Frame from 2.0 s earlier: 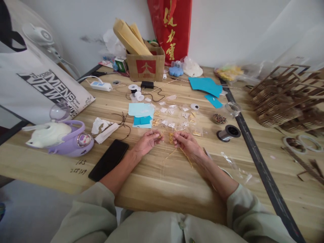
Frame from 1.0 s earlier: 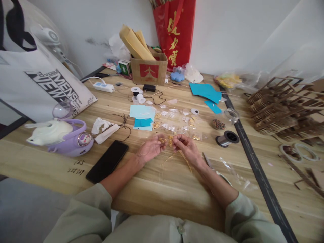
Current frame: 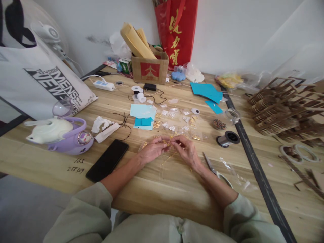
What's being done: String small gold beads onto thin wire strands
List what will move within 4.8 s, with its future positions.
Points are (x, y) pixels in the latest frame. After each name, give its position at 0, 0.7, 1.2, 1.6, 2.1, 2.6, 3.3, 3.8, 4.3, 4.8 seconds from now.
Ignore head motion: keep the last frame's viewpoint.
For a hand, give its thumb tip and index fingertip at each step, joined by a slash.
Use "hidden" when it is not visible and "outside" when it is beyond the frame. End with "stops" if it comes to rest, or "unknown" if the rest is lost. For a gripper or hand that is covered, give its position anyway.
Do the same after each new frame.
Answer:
thin wire strand with gold beads: (176, 152) (175, 152) (175, 152) (175, 152) (175, 155) (174, 155) (170, 156) (175, 153) stops
handful of small gold beads: (166, 143) (166, 144) (166, 144) (167, 144) (158, 139) (156, 138) (156, 138) (158, 138) (162, 139) (162, 140)
left hand: (168, 146)/(170, 140) (169, 147)/(171, 141) (169, 148)/(172, 142) (168, 147)/(171, 142) (157, 135)/(159, 131) (154, 133)/(157, 130) (155, 134)/(157, 130) (157, 136)/(160, 132) (161, 138)/(163, 135) (162, 139)/(163, 135)
right hand: (172, 142)/(170, 144) (173, 143)/(170, 143) (171, 145)/(168, 141) (174, 143)/(171, 142) (180, 157)/(180, 160) (177, 156)/(178, 159) (168, 151)/(166, 154) (171, 143)/(169, 144) (169, 137)/(168, 137) (168, 137)/(166, 139)

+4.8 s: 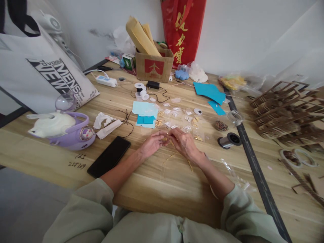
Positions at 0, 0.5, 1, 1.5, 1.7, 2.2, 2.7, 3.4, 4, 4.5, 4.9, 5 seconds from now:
handful of small gold beads: (166, 138) (165, 139) (164, 138) (165, 137) (165, 137) (164, 137) (162, 137) stops
left hand: (165, 138)/(167, 134) (166, 138)/(168, 134) (164, 137)/(167, 133) (164, 137)/(167, 133) (164, 137)/(167, 133) (164, 137)/(167, 133) (162, 135)/(164, 132) stops
right hand: (171, 136)/(169, 138) (169, 134)/(169, 136) (169, 132)/(166, 133) (168, 131)/(168, 132) (168, 132)/(168, 132) (168, 132)/(169, 133) (172, 133)/(169, 131) (169, 144)/(169, 145) (171, 145)/(166, 146) (171, 145)/(168, 145) (172, 144)/(172, 145) (172, 144)/(172, 144)

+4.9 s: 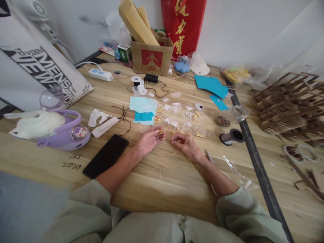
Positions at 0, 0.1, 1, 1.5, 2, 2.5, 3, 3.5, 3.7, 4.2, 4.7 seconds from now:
thin wire strand with gold beads: (177, 149) (177, 149) (181, 145) (182, 145) (183, 146) (183, 147) (182, 147) stops
handful of small gold beads: (160, 134) (160, 134) (162, 134) (163, 135) (166, 137) (167, 138) (169, 139) (169, 139) (168, 139) (160, 132) (154, 128)
left hand: (160, 132)/(162, 129) (159, 132)/(162, 128) (161, 133)/(163, 130) (163, 133)/(165, 131) (166, 135)/(168, 134) (167, 137)/(169, 135) (168, 139)/(172, 136) (167, 137)/(171, 136) (167, 137)/(171, 135) (157, 129)/(163, 128) (150, 125)/(156, 124)
right hand: (171, 142)/(171, 143) (172, 142)/(171, 143) (175, 139)/(174, 138) (177, 137)/(176, 135) (178, 136)/(177, 134) (178, 136)/(177, 136) (177, 136)/(176, 136) (175, 137)/(173, 136) (175, 138)/(171, 136) (180, 133)/(179, 135) (173, 132)/(171, 133)

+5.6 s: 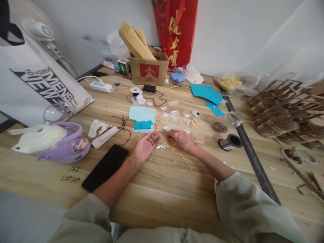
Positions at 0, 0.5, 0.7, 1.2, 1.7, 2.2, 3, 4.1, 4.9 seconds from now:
thin wire strand with gold beads: (180, 155) (180, 154) (180, 155) (180, 155) (180, 156) (178, 160) (179, 157) (177, 160) (170, 164)
handful of small gold beads: (154, 137) (154, 137) (154, 137) (155, 137) (155, 137) (155, 137) (158, 139) (150, 132) (146, 131)
left hand: (150, 134)/(156, 133) (150, 133)/(156, 132) (151, 134)/(156, 132) (151, 134)/(157, 133) (151, 134)/(157, 133) (151, 134)/(157, 132) (155, 136)/(161, 136) (146, 130)/(152, 127) (143, 129)/(149, 126)
right hand: (170, 138)/(169, 139) (172, 138)/(170, 140) (172, 140)/(170, 143) (170, 141)/(169, 143) (172, 140)/(171, 141) (169, 150)/(170, 152) (175, 148)/(173, 150) (176, 156)/(175, 158) (157, 148)/(154, 149)

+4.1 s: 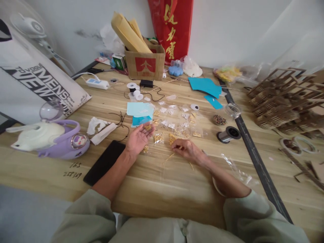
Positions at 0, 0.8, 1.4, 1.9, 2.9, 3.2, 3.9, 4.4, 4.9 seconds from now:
thin wire strand with gold beads: (175, 153) (168, 157) (167, 157) (171, 153) (162, 165) (162, 165) (162, 165) hidden hidden
right hand: (174, 149)/(173, 151) (155, 142)/(153, 144) (157, 143)/(154, 143) (155, 144)/(157, 144) (167, 147)/(157, 149) (169, 144)/(158, 148) (171, 142)/(158, 147) (170, 144)/(158, 149) (163, 162)/(156, 153)

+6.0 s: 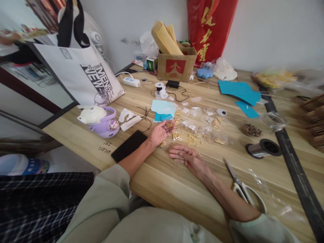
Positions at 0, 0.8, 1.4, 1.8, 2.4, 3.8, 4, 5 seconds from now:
right hand: (179, 153)/(173, 148) (179, 152)/(174, 148) (181, 149)/(175, 147) (182, 150)/(175, 148) (181, 151)/(175, 148) (188, 141)/(173, 148) (185, 144)/(175, 150) (170, 158)/(160, 151)

